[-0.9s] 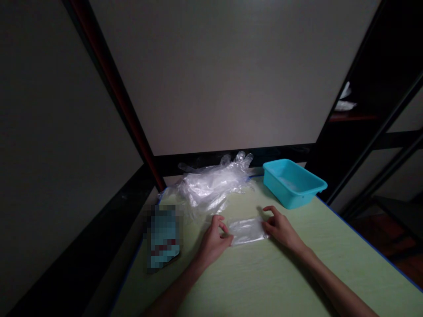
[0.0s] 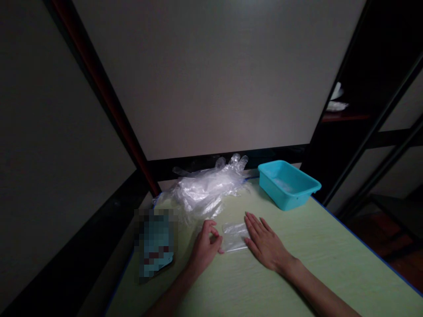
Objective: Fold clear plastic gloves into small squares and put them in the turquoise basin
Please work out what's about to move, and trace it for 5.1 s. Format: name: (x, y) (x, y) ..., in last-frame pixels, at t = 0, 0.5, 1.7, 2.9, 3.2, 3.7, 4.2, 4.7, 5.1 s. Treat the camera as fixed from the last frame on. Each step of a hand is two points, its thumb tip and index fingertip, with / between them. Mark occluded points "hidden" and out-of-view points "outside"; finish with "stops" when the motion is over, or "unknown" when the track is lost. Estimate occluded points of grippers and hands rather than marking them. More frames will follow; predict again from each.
left hand: (220, 236)/(217, 227) (260, 244)/(251, 220) (230, 255)/(234, 223) (261, 292)/(266, 250) (265, 296)/(266, 251) (241, 254)/(243, 226) (228, 253)/(226, 226) (245, 295)/(255, 262) (254, 307)/(259, 261)
right hand: (245, 240)/(244, 219) (252, 237)/(246, 218) (265, 217)/(257, 208) (277, 246)/(262, 245) (274, 249)/(264, 252) (274, 247)/(262, 251) (274, 244)/(265, 252) (268, 259)/(265, 265) (271, 265)/(269, 272)

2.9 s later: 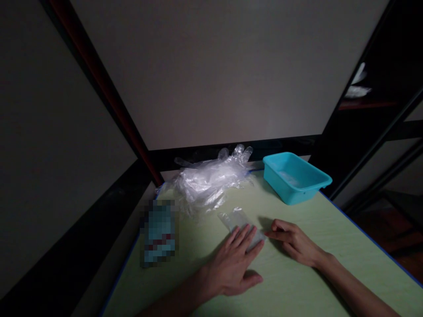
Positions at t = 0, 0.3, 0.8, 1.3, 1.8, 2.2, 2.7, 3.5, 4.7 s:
clear plastic glove: (243, 227) (243, 228) (245, 233) (245, 234) (241, 231) (241, 232) stops
left hand: (260, 283)/(267, 244) (264, 288)/(267, 244) (241, 245)/(244, 219) (228, 244)/(227, 218) (244, 286)/(255, 255) (253, 298)/(259, 254) (255, 299)/(259, 251) (233, 245)/(236, 219) (241, 269)/(244, 251)
right hand: (278, 240)/(263, 239) (276, 243)/(264, 245) (275, 240)/(263, 244) (276, 238)/(266, 245) (269, 252)/(265, 257) (272, 259)/(269, 265) (270, 257)/(261, 259) (268, 257)/(271, 267) (260, 253)/(255, 253)

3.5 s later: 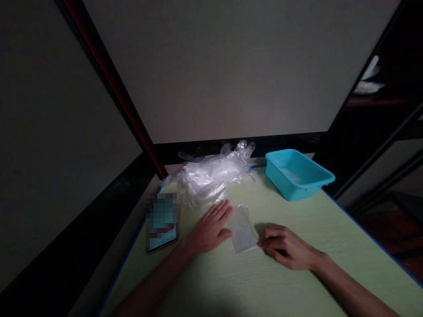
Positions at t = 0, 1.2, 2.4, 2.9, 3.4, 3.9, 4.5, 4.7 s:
left hand: (233, 238)/(237, 213) (239, 259)/(243, 243) (232, 231)/(232, 214) (232, 229)/(229, 206) (230, 227)/(230, 208) (226, 226)/(227, 211) (241, 247)/(245, 218) (241, 248)/(243, 218)
right hand: (266, 249)/(269, 259) (259, 246)/(254, 246) (252, 221)/(253, 210) (252, 231)/(247, 218) (242, 256)/(239, 220) stops

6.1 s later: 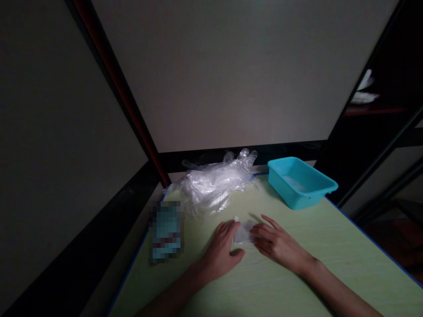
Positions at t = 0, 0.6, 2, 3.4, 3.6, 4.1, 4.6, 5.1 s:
clear plastic glove: (245, 232) (249, 236) (253, 239) (250, 231) (250, 231) (248, 229) (249, 234) (249, 237)
left hand: (239, 251)/(243, 226) (243, 237)/(242, 245) (246, 232)/(245, 238) (246, 235)/(247, 229) (247, 236)/(247, 230) (245, 233)/(244, 226) (247, 237)/(245, 228) (251, 236)/(247, 232)
right hand: (255, 243)/(253, 245) (259, 231)/(259, 235) (258, 225)/(260, 229) (259, 227)/(254, 221) (258, 228)/(253, 222) (259, 224)/(251, 223) (258, 224)/(253, 227) (257, 225)/(252, 231)

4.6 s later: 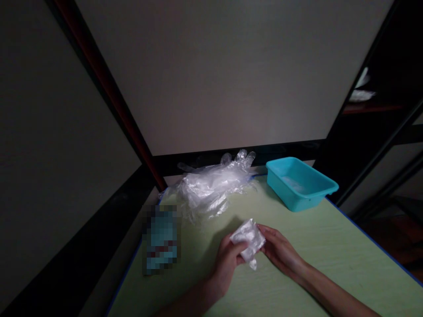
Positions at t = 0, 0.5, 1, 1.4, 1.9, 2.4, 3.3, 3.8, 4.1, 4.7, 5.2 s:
clear plastic glove: (249, 240) (248, 244) (247, 244) (248, 245) (255, 232) (247, 238) (251, 248) (256, 238) (258, 235) (259, 231) (305, 182)
left hand: (246, 243)/(244, 233) (250, 243)/(246, 237) (250, 242)/(247, 237) (252, 243)/(248, 237) (239, 231)/(252, 234) (241, 233)/(249, 229) (249, 240)/(253, 234) (254, 248)/(250, 247) (257, 248)/(257, 250) (255, 245)/(256, 253) (281, 185)/(276, 190)
right hand: (258, 230)/(252, 232) (257, 231)/(252, 237) (257, 231)/(254, 237) (256, 241)/(259, 243) (271, 247)/(263, 248) (267, 245)/(256, 236) (256, 244)/(247, 227) (258, 242)/(251, 218) (261, 241)/(254, 216) (263, 236)/(256, 211) (310, 185)/(304, 167)

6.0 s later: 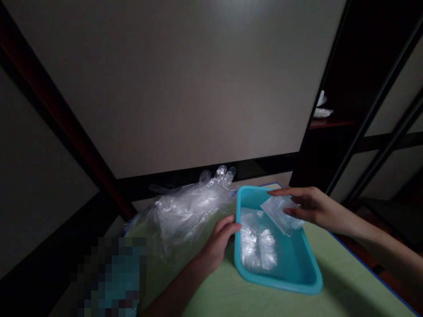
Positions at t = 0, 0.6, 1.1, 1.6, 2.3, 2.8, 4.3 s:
clear plastic glove: (283, 214) (257, 258) (255, 262) (257, 263) (257, 261) (258, 262) (285, 206)
turquoise plastic basin: (274, 240) (256, 248) (254, 251) (256, 256) (258, 257) (260, 256) (280, 198)
left hand: (242, 227)/(245, 223) (235, 248)/(239, 245) (231, 252)/(235, 246) (234, 258)/(237, 249) (234, 259)/(238, 249) (234, 258)/(237, 247) (252, 271)/(251, 271)
right hand: (284, 209)/(269, 195) (260, 248)/(246, 246) (267, 254)/(256, 256) (271, 255)/(262, 255) (268, 268)/(256, 258) (274, 263)/(262, 253) (296, 192)/(298, 197)

